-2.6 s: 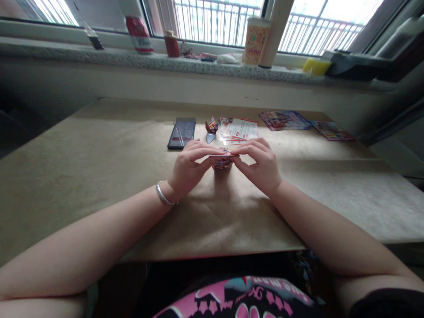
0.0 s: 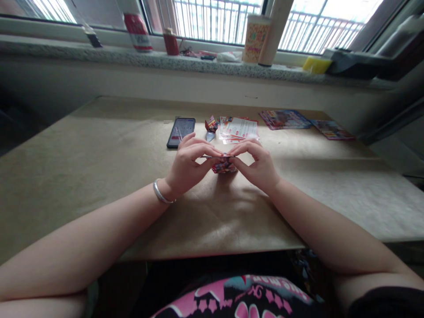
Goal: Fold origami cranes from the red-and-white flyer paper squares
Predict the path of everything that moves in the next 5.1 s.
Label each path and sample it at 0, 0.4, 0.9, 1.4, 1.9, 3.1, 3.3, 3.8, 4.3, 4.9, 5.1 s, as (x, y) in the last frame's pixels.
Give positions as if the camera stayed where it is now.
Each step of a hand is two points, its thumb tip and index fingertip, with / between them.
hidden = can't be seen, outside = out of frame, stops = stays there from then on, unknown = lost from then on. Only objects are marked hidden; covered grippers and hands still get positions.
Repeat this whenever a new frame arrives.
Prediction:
red-and-white flyer paper square: (224, 163) (224, 163) (221, 153) (222, 147) (220, 149) (222, 153) stops
left hand: (222, 158)/(220, 159) (223, 158)/(219, 159) (222, 159)/(214, 141) (222, 157)/(213, 144) (223, 171)/(226, 172) (223, 178)/(227, 176) (222, 178)/(227, 174) (224, 178)/(225, 177) (220, 179)/(227, 177) (221, 178)/(230, 177) (220, 178)/(226, 176)
right hand: (231, 158)/(232, 160) (231, 157)/(233, 160) (234, 155)/(233, 153) (233, 153)/(235, 150) (232, 153)/(231, 146) (238, 153)/(236, 153) (237, 152)/(235, 151) (237, 152)/(235, 149) (242, 163)/(234, 148) (230, 160)/(230, 153) (230, 158)/(229, 156)

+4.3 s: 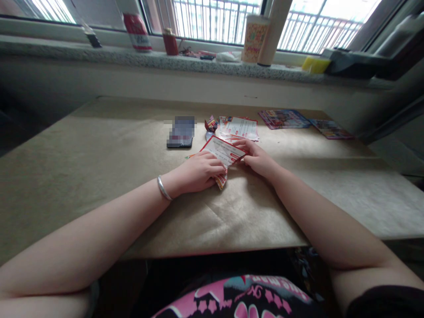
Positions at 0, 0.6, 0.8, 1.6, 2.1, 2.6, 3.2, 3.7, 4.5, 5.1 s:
left hand: (219, 178)/(226, 176) (221, 177)/(230, 176) (220, 177)/(226, 176) (222, 168)/(228, 139) (222, 164)/(223, 146) (224, 159)/(221, 157) (221, 154)/(218, 156) (222, 153)/(219, 154) (224, 156)/(220, 156) (224, 159)/(219, 159)
right hand: (242, 162)/(234, 148) (229, 159)/(229, 152) (229, 158)/(228, 155) (227, 161)/(226, 160) (225, 163)/(225, 164) (226, 158)/(226, 158) (227, 154)/(226, 153) (228, 154)/(229, 152) (226, 155)/(224, 157) (225, 157)/(226, 160)

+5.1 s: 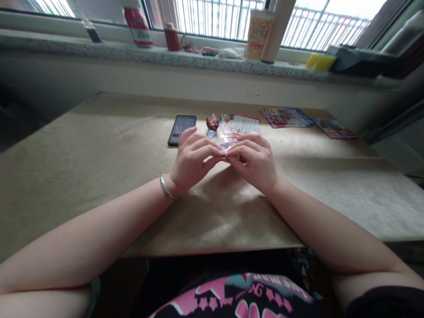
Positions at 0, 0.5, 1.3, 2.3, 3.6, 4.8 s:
red-and-white flyer paper square: (225, 151) (225, 154) (225, 152) (225, 166) (231, 172) (227, 158)
left hand: (226, 158)/(221, 158) (225, 156)/(221, 156) (218, 155)/(218, 159) (216, 156)/(215, 161) (219, 155)/(217, 156) (217, 149)/(214, 146)
right hand: (227, 156)/(228, 158) (227, 156)/(230, 160) (228, 158)/(230, 161) (226, 158)/(228, 164) (229, 155)/(230, 158) (240, 147)/(237, 148)

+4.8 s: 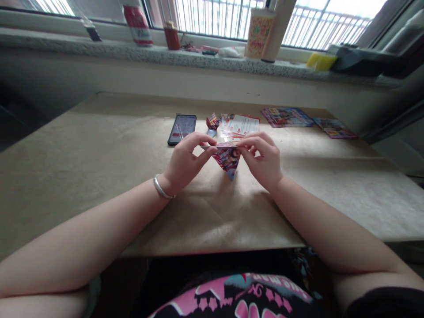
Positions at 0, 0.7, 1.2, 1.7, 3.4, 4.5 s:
red-and-white flyer paper square: (227, 157) (224, 149) (223, 149) (218, 142) (222, 151) (222, 151)
left hand: (217, 148)/(214, 146) (217, 149)/(219, 149) (218, 150)/(214, 144) (219, 160)/(222, 164) (227, 181)/(229, 171) (230, 179)/(231, 163)
right hand: (240, 147)/(238, 148) (234, 155)/(232, 151) (230, 158)/(232, 150) (228, 165)/(226, 134) unknown

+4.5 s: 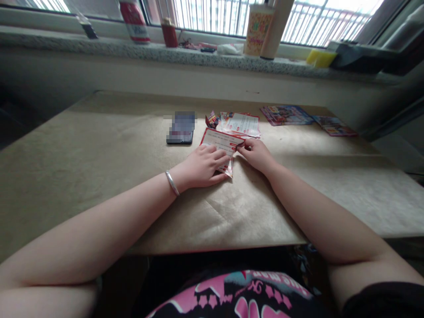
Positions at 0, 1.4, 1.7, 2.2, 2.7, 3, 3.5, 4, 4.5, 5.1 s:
red-and-white flyer paper square: (221, 149) (218, 159) (219, 156) (220, 156) (218, 143) (220, 140) (222, 141) (226, 143) (224, 145) (224, 148)
left hand: (229, 177)/(230, 161) (224, 166)/(223, 140) (222, 159)/(219, 155) (221, 151)/(224, 157) (227, 157)/(225, 155) (223, 151)/(222, 153) (221, 152)/(221, 155) (223, 154)/(222, 153) (223, 153)/(223, 153) (222, 154)/(216, 157)
right hand: (237, 148)/(233, 150) (228, 160)/(226, 161) (228, 165)/(223, 160) (226, 156)/(230, 158) (231, 152)/(235, 156) (231, 151)/(230, 154) (229, 151)/(227, 153) stops

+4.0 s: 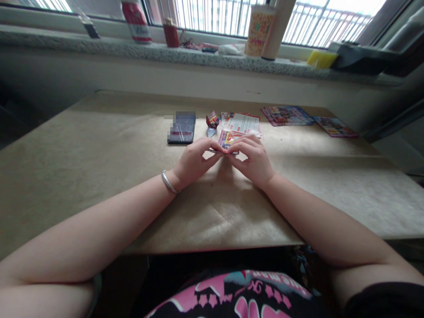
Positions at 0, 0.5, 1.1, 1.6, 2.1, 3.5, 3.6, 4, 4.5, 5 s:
red-and-white flyer paper square: (227, 143) (224, 145) (225, 148) (226, 154) (227, 145) (226, 140) (227, 140) (229, 140) (229, 138) (224, 142)
left hand: (224, 154)/(223, 153) (224, 153)/(223, 153) (222, 154)/(216, 157) (223, 155)/(216, 160) (223, 153)/(219, 157) (226, 157)/(220, 159) (226, 158)/(217, 161) (222, 157)/(214, 160) (223, 160)/(217, 160) (216, 147)/(213, 142)
right hand: (227, 153)/(227, 156) (227, 152)/(227, 154) (228, 152)/(226, 154) (228, 153)/(227, 157) (229, 153)/(229, 157) (227, 156)/(227, 159) (227, 156)/(229, 159) (233, 153)/(234, 158) (234, 154)/(234, 157) (236, 153)/(234, 155)

